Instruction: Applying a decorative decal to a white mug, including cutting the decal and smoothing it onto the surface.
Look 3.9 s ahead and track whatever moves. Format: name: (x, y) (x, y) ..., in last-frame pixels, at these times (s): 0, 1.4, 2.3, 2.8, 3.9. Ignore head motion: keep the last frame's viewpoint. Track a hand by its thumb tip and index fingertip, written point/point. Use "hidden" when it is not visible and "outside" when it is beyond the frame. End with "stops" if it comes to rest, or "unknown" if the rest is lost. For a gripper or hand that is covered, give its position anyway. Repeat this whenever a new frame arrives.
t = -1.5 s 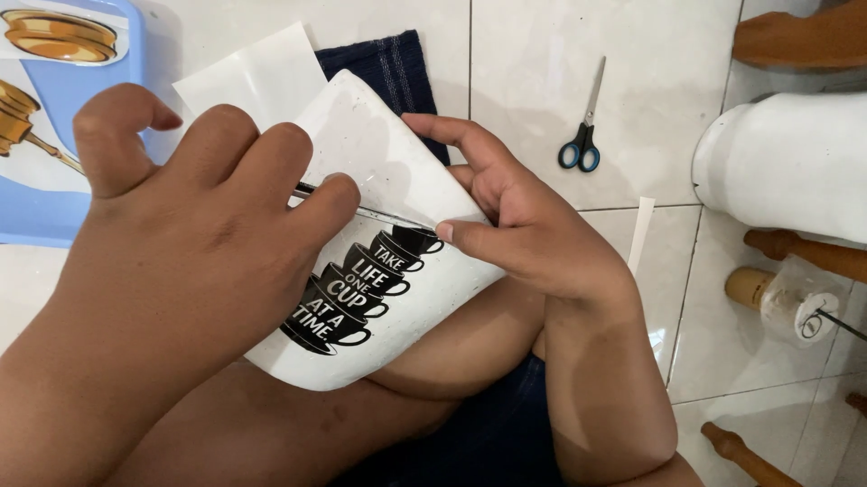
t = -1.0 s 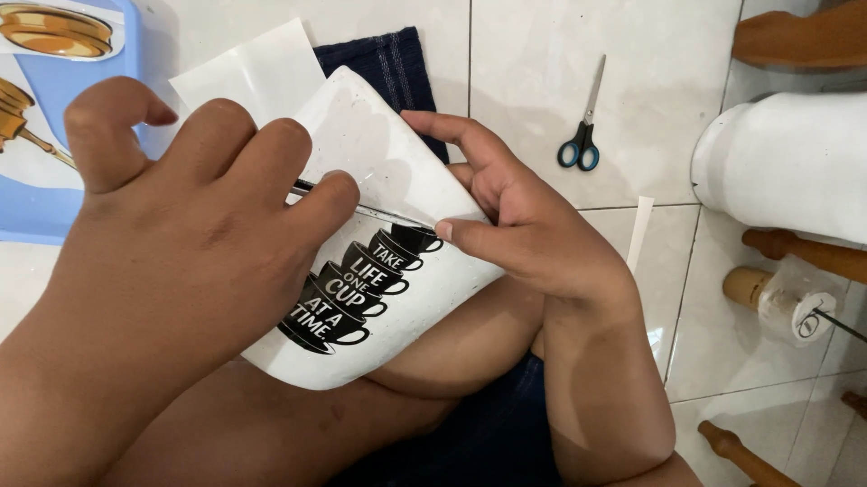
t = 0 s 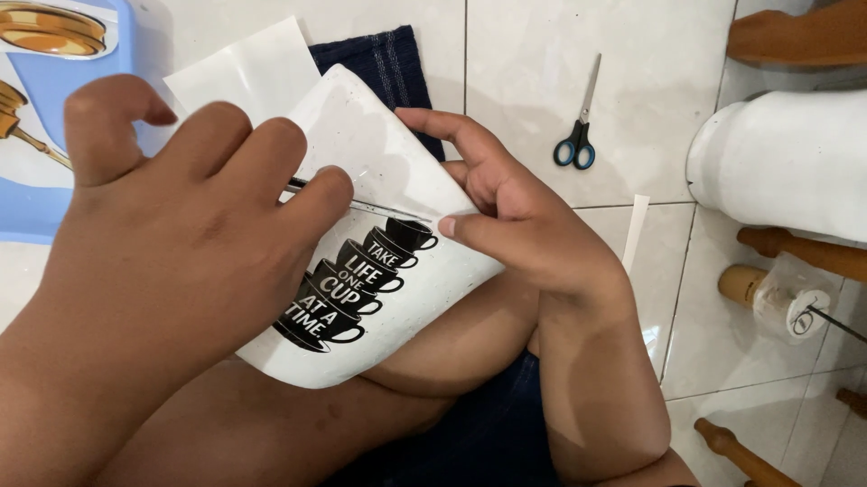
white mug with black stacked-cups decal: (359, 237) (346, 268) (342, 244) (346, 223) (304, 230)
slim metal craft knife: (336, 198) (255, 147) outside outside (141, 332)
left hand: (283, 171)/(305, 180) (213, 169)/(204, 155) outside outside (241, 378)/(205, 354)
right hand: (449, 233)/(403, 116) (409, 198)/(389, 209) (421, 273)/(350, 240) (447, 279)/(383, 231) (485, 84)/(414, 94)

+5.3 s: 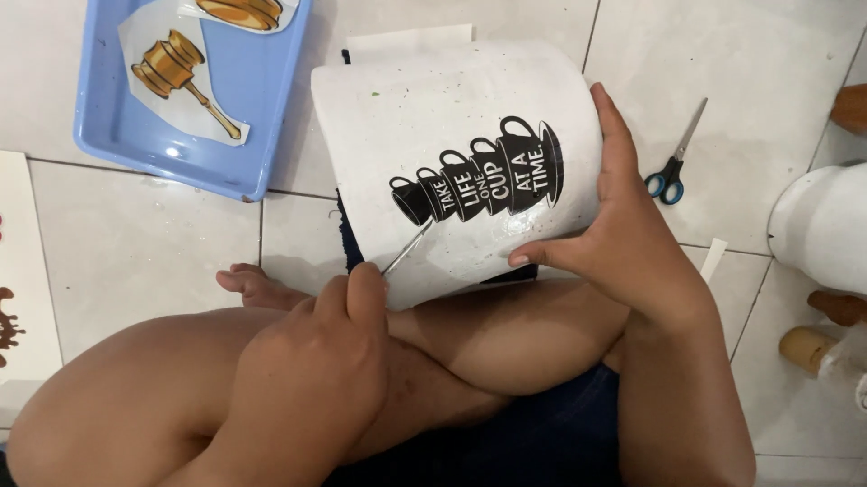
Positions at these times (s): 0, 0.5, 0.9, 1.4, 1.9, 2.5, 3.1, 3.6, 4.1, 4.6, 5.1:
slim metal craft knife: (393, 264) (396, 260) (395, 259) (395, 257) (394, 260) (392, 266) (383, 268) (374, 259) (371, 248) (370, 245) (352, 249)
left hand: (357, 316)/(355, 304) (363, 310)/(364, 303) (363, 307)/(363, 296) (360, 302)/(360, 300) (359, 309)/(359, 309) (353, 317)/(354, 318) (337, 310)/(338, 308) (311, 287)/(318, 294) (302, 277)/(310, 268) (296, 269)/(310, 251) (267, 292)/(283, 274)

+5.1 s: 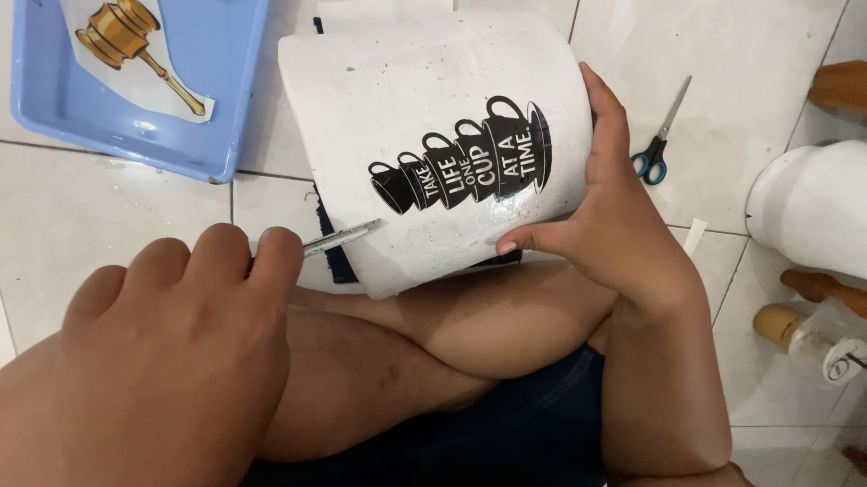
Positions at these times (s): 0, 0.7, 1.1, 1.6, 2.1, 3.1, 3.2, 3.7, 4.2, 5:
white mug with black stacked-cups decal: (438, 149) (439, 149) (439, 147) (433, 148) (430, 155) (466, 181) stops
slim metal craft knife: (318, 245) (308, 249) (292, 226) (379, 262) (315, 219) (474, 355) (428, 302) (437, 282) (433, 286) (430, 283)
left hand: (221, 294)/(239, 274) (216, 318)/(229, 292) (212, 440)/(266, 267) (358, 304)/(346, 282) (345, 278)/(318, 269) (466, 402)/(446, 383) (400, 358)/(409, 323) (391, 322)/(401, 293) stops
right hand: (494, 262)/(582, 68) (495, 259)/(580, 67) (499, 259)/(583, 65) (494, 257)/(579, 69) (499, 255)/(578, 70) (538, 116)/(554, 39) (543, 116)/(557, 40) (550, 122)/(565, 49) (552, 125)/(575, 43) (549, 123)/(575, 42)

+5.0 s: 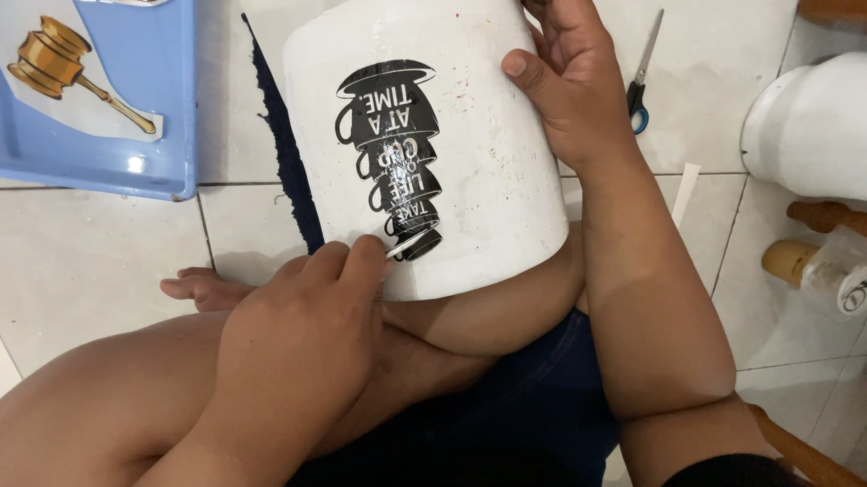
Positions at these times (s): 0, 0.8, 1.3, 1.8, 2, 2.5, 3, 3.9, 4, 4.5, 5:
left hand: (358, 289)/(364, 260) (361, 285)/(364, 266) (359, 285)/(359, 272) (356, 283)/(358, 267) (359, 283)/(358, 268) (358, 285)/(352, 277) (356, 287)/(349, 281) (357, 289)/(349, 281) (359, 293)/(351, 280) stops

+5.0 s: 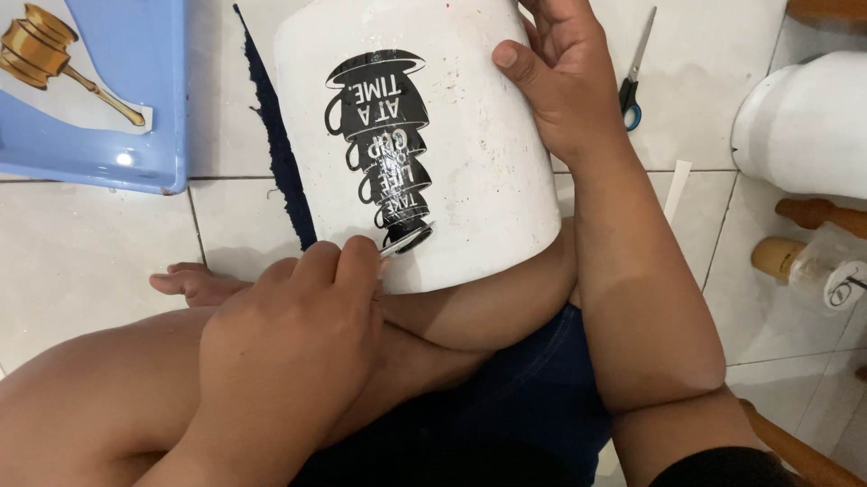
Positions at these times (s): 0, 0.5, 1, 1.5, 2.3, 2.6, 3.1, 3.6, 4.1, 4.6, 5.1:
white mug with black stacked-cups decal: (416, 138) (413, 137) (413, 137) (415, 136) (350, 113) (344, 122) (353, 113) (356, 109) (357, 114) stops
slim metal craft knife: (390, 249) (392, 247) (399, 252) (398, 252) (325, 246) (242, 200) (302, 209) (315, 207) stops
left hand: (346, 281)/(344, 271) (356, 269)/(347, 271) (363, 277)/(351, 277) (364, 281)/(352, 272) (266, 260)/(269, 271) (213, 224)/(200, 239) (280, 251)/(262, 246) (296, 242)/(273, 249) (274, 254)/(269, 255) (263, 264)/(265, 256) (263, 266)/(267, 255)
right hand: (491, 58)/outside (488, 58)/outside (487, 57)/outside (488, 58)/outside outside/(507, 28) (525, 43)/(467, 4) (563, 49)/outside (548, 59)/outside (549, 60)/outside (551, 62)/outside (546, 68)/outside

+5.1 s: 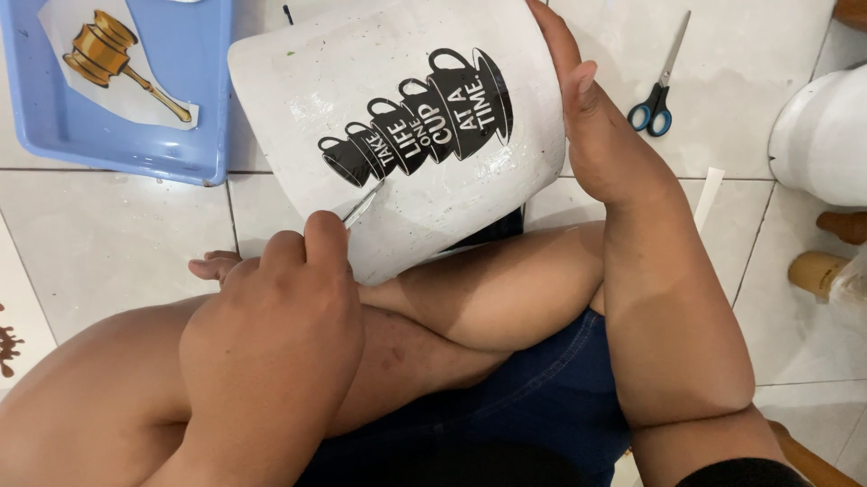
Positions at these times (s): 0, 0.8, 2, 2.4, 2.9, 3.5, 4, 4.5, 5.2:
left hand: (305, 272)/(309, 261) (299, 272)/(303, 267) (325, 268)/(309, 265) (341, 254)/(319, 263) (319, 270)/(321, 268) (319, 269)/(320, 269) (319, 275)/(318, 274) (320, 279)/(318, 281) (310, 284)/(309, 283)
right hand: (594, 80)/outside (587, 83)/outside (592, 90)/(510, 6) (586, 83)/(505, 4) (580, 89)/(503, 4) (580, 90)/(505, 4) (547, 138)/(508, 10) (488, 228)/(513, 3) (489, 225)/(519, 2)

